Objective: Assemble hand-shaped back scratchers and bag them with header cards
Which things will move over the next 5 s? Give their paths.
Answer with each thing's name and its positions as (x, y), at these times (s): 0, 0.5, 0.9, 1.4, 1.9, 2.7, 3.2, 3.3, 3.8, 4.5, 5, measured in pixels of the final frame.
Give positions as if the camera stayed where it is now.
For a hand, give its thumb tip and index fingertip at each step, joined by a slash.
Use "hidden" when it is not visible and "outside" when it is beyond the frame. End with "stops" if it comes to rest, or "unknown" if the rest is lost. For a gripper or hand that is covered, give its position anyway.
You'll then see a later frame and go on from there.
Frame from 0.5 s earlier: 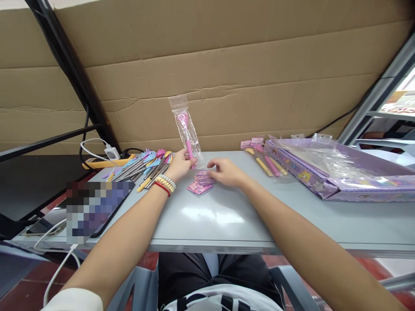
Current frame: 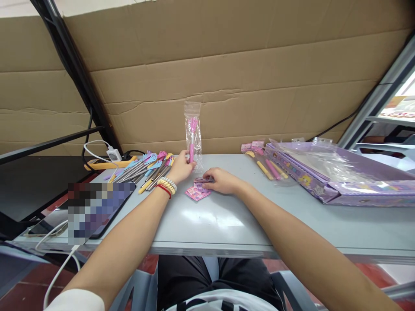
pink back scratcher in clear bag: (193, 141) (203, 138) (208, 141) (213, 146) (216, 150) stops
pink and purple header card: hidden (201, 182) (201, 184) (238, 145) (244, 146) (247, 147) (248, 146) (248, 146) (251, 144) (250, 140) (248, 142)
left hand: (195, 163)/(192, 153) (192, 164)/(195, 153) (190, 164)/(197, 155) (188, 166)/(197, 159) stops
right hand: (202, 186)/(203, 183) (205, 182)/(210, 189) (203, 184)/(203, 188) (241, 144)/(240, 149) (242, 147)/(240, 147) (243, 147)/(245, 150) (249, 148)/(251, 137) (249, 148)/(250, 136) (252, 145)/(250, 135) (253, 140)/(254, 145) (249, 146)/(249, 149)

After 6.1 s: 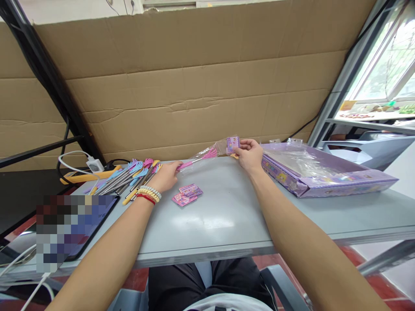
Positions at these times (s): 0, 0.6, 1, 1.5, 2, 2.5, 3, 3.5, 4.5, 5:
pink back scratcher in clear bag: (201, 156) (200, 158) (201, 158) (200, 157) (200, 157) (202, 159) (198, 156) (200, 157) (182, 143) (194, 145)
pink and purple header card: (233, 144) (232, 148) (226, 149) (224, 148) (223, 146) (227, 147) (221, 145) (225, 147) (180, 113) (193, 113)
left hand: (174, 173)/(183, 165) (174, 174)/(183, 167) (174, 174)/(183, 167) (174, 174)/(183, 167) (174, 172)/(183, 166) (176, 172)/(185, 168) (174, 171)/(182, 166) (175, 171)/(183, 167) (189, 168)/(185, 164) (199, 171)/(199, 168)
right hand: (232, 148)/(240, 143) (232, 145)/(232, 145) (228, 148)/(234, 147) (227, 149)/(227, 148) (224, 147)/(224, 145) (227, 148)/(227, 152) (227, 145)/(226, 149) (226, 149)/(229, 150) (194, 186)/(187, 178) (194, 177)/(198, 181)

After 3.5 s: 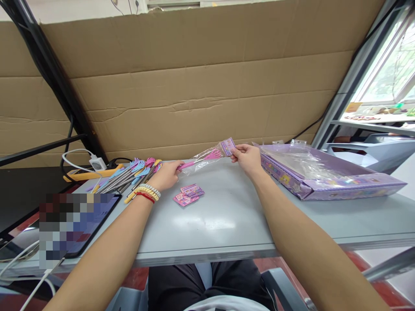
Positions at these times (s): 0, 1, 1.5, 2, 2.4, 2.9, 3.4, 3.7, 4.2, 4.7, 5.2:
pink back scratcher in clear bag: (202, 157) (184, 142) (197, 145) (201, 153) (230, 152) (236, 161) (233, 164) (233, 164) (234, 164) (231, 167) (231, 167)
pink and purple header card: (228, 147) (183, 113) (196, 112) (189, 133) (223, 138) (231, 149) (225, 152) stops
left hand: (177, 171)/(185, 166) (191, 167)/(187, 163) (202, 171)/(201, 168) (201, 166)/(205, 170) (195, 170)/(194, 171) (196, 175)/(196, 176) (197, 178)/(197, 179) (197, 178)/(197, 179) (194, 178)/(195, 180) (196, 184)/(191, 186) (167, 165)/(167, 165)
right hand: (228, 149)/(232, 150) (196, 186)/(189, 177) (196, 177)/(200, 181) (209, 174)/(216, 179) (235, 167)/(240, 169) (239, 176)/(242, 172) (235, 175)/(242, 178) (237, 176)/(243, 178) (234, 171)/(243, 167) (206, 181)/(207, 179) (197, 196)/(197, 185)

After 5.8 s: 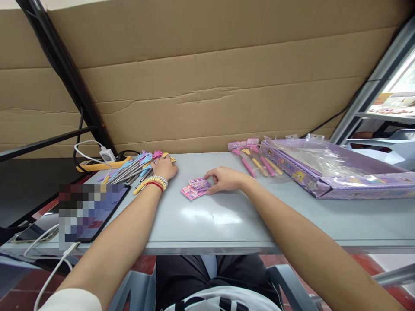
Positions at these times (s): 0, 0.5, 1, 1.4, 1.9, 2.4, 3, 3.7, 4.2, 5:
yellow-headed telescopic back scratcher: hidden hidden hidden (163, 162) (184, 161) (204, 166) (211, 160) (215, 163) (213, 153) (213, 155)
left hand: (173, 165)/(170, 160) (178, 166)/(173, 161) (181, 167)/(176, 164) (172, 166)/(169, 161) (189, 162)/(190, 161) (197, 168)/(197, 168) (192, 160)/(190, 166) (199, 166)/(192, 173) (192, 157)/(190, 166) (196, 159)/(194, 167)
right hand: (206, 195)/(204, 181) (206, 195)/(205, 182) (202, 189)/(205, 180) (202, 187)/(205, 181) (203, 176)/(205, 169) (215, 163)/(219, 164) (227, 152)/(232, 156) (230, 152)/(238, 158) (224, 150)/(227, 139) (218, 161)/(218, 149)

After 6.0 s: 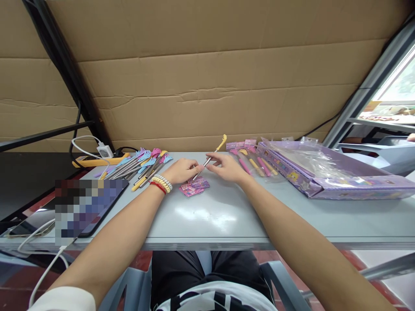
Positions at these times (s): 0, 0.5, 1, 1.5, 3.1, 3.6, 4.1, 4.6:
yellow-headed telescopic back scratcher: (209, 160) (215, 154) (215, 154) (213, 154) (216, 154) (215, 153) (216, 152) (216, 156)
yellow handle grip: hidden hidden hidden hidden hidden (155, 148) (185, 163) (188, 165)
left hand: (203, 167)/(196, 175) (173, 164)/(170, 163) (145, 178)/(148, 173) (146, 178)/(148, 170) (152, 167)/(148, 168) (160, 153)/(156, 155) (189, 165)/(187, 169) (191, 167)/(187, 172)
right hand: (208, 166)/(205, 156) (212, 158)/(211, 151) (213, 157)/(210, 152) (211, 159)/(208, 154) (212, 160)/(208, 154) (212, 159)/(208, 153) (215, 156)/(213, 149) (214, 159)/(213, 154)

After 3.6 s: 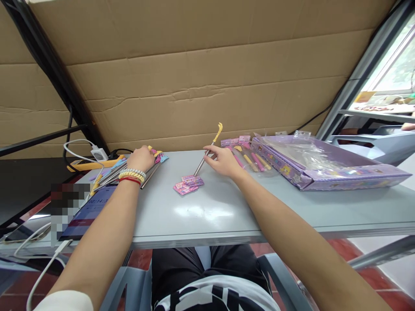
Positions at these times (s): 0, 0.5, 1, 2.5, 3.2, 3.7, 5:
yellow-headed telescopic back scratcher: (209, 150) (210, 150) (210, 153) (211, 158) (213, 147) (214, 151) (219, 159)
yellow handle grip: (150, 149) (180, 162) (183, 164) (187, 166) (182, 159) (180, 160) (199, 166)
left hand: (155, 154)/(150, 156) (184, 164)/(182, 168) (186, 166)/(183, 170) (192, 168)/(186, 175) (186, 161)/(179, 167) (185, 162)/(179, 167) (196, 167)/(197, 167)
right hand: (206, 157)/(202, 151) (209, 153)/(207, 147) (208, 156)/(207, 152) (205, 161)/(210, 162) (210, 152)/(214, 140) unknown

